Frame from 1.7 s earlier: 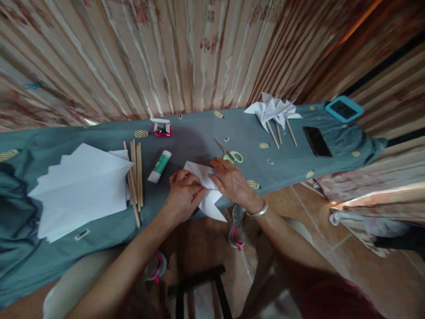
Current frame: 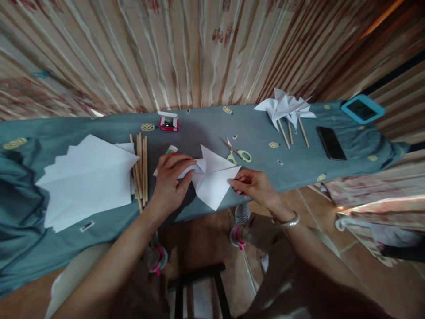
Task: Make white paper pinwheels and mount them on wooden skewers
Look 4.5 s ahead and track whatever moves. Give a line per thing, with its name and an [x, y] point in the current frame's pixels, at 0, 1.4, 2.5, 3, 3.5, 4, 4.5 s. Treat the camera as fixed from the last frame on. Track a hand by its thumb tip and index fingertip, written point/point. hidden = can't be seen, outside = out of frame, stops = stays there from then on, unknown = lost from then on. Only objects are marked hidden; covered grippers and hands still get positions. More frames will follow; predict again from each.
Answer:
left hand: [193, 169]/[198, 164] [208, 191]/[211, 185] [205, 184]/[211, 178] [207, 186]/[211, 178] [207, 185]/[211, 178] [207, 183]/[210, 178] [204, 178]/[205, 162]
right hand: [229, 180]/[233, 181] [218, 183]/[216, 185] [215, 178]/[215, 179] [215, 179]/[215, 178] [215, 179]/[215, 178] [214, 178]/[212, 179] [214, 181]/[207, 178]

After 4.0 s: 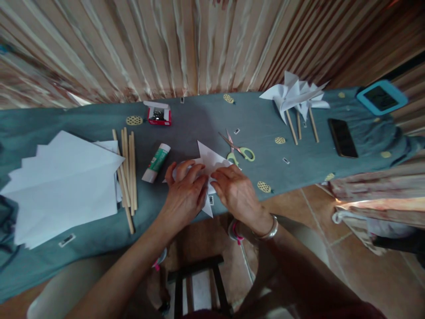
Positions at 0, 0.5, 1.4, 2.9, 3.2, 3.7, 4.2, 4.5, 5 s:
left hand: [204, 187]/[208, 180] [200, 183]/[201, 165] [198, 195]/[196, 170] [205, 190]/[207, 181] [207, 191]/[208, 180] [207, 190]/[209, 180] [207, 189]/[208, 180] [206, 185]/[207, 181] [195, 177]/[195, 163]
right hand: [213, 181]/[210, 182] [212, 185]/[205, 180] [232, 174]/[221, 165] [216, 182]/[214, 182] [216, 182]/[213, 182] [216, 182]/[214, 182] [215, 183]/[212, 183] [214, 184]/[209, 185] [213, 186]/[205, 178]

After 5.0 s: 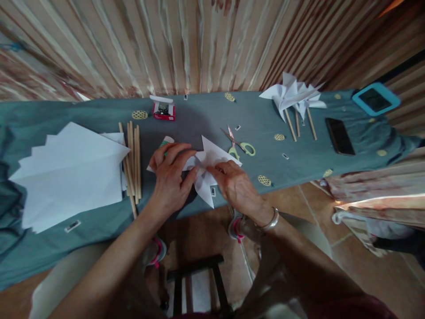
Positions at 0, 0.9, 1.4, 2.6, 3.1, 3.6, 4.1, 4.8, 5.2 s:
left hand: [198, 167]/[198, 154] [199, 186]/[200, 162] [185, 172]/[191, 151] [191, 163]/[201, 156] [188, 162]/[199, 157] [188, 172]/[201, 172] [186, 175]/[199, 175] [190, 179]/[200, 179] [192, 178]/[201, 180]
right hand: [215, 178]/[206, 170] [232, 163]/[227, 149] [233, 180]/[224, 174] [225, 200]/[217, 175] [220, 206]/[212, 187] [218, 191]/[213, 190] [215, 189]/[214, 183] [213, 180]/[207, 173] [211, 180]/[209, 177]

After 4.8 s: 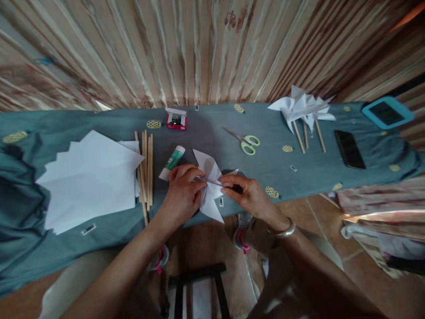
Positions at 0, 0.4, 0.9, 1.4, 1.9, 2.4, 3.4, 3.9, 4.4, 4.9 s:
left hand: [200, 187]/[209, 188] [202, 187]/[210, 189] [203, 186]/[210, 189] [202, 186]/[210, 188] [198, 188]/[212, 186] [200, 185]/[211, 189] [204, 186]/[209, 188] [196, 189]/[213, 188] [196, 189]/[213, 187] [189, 191]/[203, 176]
right hand: [222, 190]/[217, 182] [221, 189]/[218, 186] [221, 188]/[219, 186] [220, 186]/[218, 184] [221, 186]/[219, 185] [221, 186]/[218, 185] [220, 190]/[207, 185] [220, 193]/[206, 184] [219, 195]/[206, 182] [212, 190]/[205, 184]

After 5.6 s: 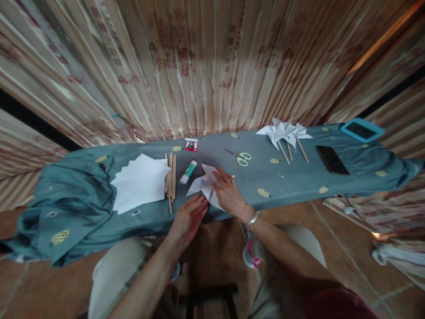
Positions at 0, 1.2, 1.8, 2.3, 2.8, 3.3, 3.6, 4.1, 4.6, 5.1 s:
white paper pinwheel: [209, 185] [216, 176] [209, 171] [207, 169] [207, 169] [217, 198] [207, 199] [169, 172] [153, 165] [152, 165]
left hand: [202, 201]/[200, 196] [218, 180]/[216, 174] [215, 175]/[211, 169] [210, 171]/[207, 169] [210, 171]/[207, 170] [215, 197]/[214, 194] [203, 197]/[205, 193] [166, 170]/[168, 171] [150, 163]/[152, 163] [149, 163]/[152, 163]
right hand: [217, 190]/[211, 187] [223, 185]/[215, 178] [218, 186]/[211, 175] [213, 185]/[208, 173] [216, 185]/[208, 171] [228, 167]/[225, 163] [213, 172]/[209, 168] [189, 147]/[191, 150] stops

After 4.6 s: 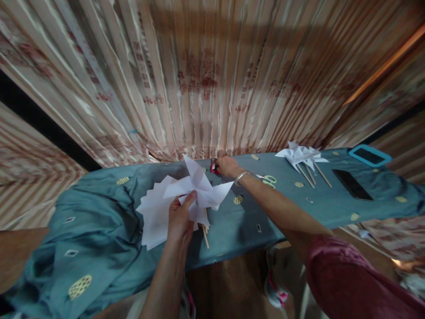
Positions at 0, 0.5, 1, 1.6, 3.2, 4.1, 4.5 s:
white paper pinwheel: [199, 191] [198, 191] [200, 190] [218, 187] [231, 184] [234, 182] [235, 182]
small metal thumbtack: hidden hidden [220, 166] [241, 202] hidden [239, 194] [239, 190]
left hand: [200, 191]/[194, 188] [200, 190]/[194, 188] [201, 189]/[195, 187] [220, 187]/[211, 185] [232, 185]/[226, 181] [232, 186]/[228, 184] [232, 185]/[231, 183]
right hand: [217, 168]/[218, 167] [218, 169]/[218, 168] [221, 167]/[220, 172] [251, 198]/[249, 203] [250, 204]/[242, 203] [240, 195]/[238, 194] [241, 194]/[237, 194]

